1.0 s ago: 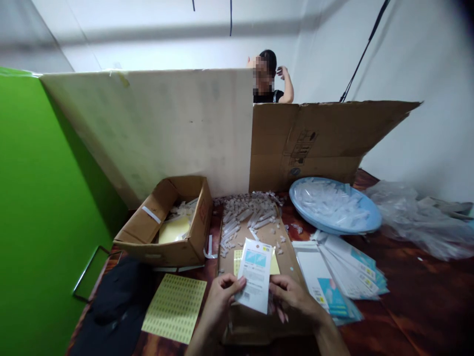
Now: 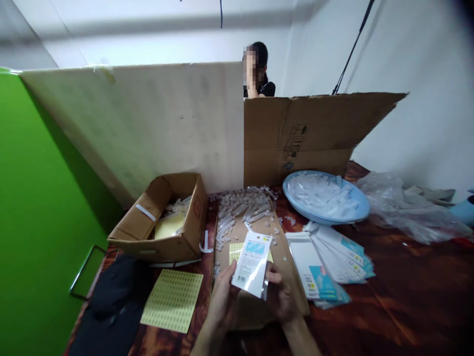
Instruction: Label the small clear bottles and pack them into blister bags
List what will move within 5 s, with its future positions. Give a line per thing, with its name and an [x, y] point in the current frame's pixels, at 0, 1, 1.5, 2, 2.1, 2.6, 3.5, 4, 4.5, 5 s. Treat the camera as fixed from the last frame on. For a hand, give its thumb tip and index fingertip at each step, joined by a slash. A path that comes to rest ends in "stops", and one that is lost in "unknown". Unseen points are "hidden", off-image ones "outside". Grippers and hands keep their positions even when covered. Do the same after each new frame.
white and teal blister bag: [252, 264] [254, 260] [246, 266] [355, 268] hidden hidden hidden hidden hidden hidden
small clear bottle: hidden hidden hidden hidden hidden hidden [277, 255] [275, 262] [274, 267] [274, 268]
left hand: [237, 260]/[247, 263] [249, 286]/[270, 280] [239, 280]/[246, 273] [227, 269]/[216, 282] [220, 270]/[212, 285] [225, 234]/[229, 231] [251, 274]/[252, 248] [249, 264]/[247, 243] [252, 264]/[257, 264] [251, 264]/[256, 265]
right hand: [267, 276]/[268, 281] [268, 271]/[269, 280] [257, 271]/[260, 278] [328, 274]/[318, 276] [353, 278]/[337, 288] [280, 235]/[281, 248] [276, 259]/[270, 255] [260, 261]/[267, 271] [257, 264]/[258, 281] [257, 264]/[259, 277]

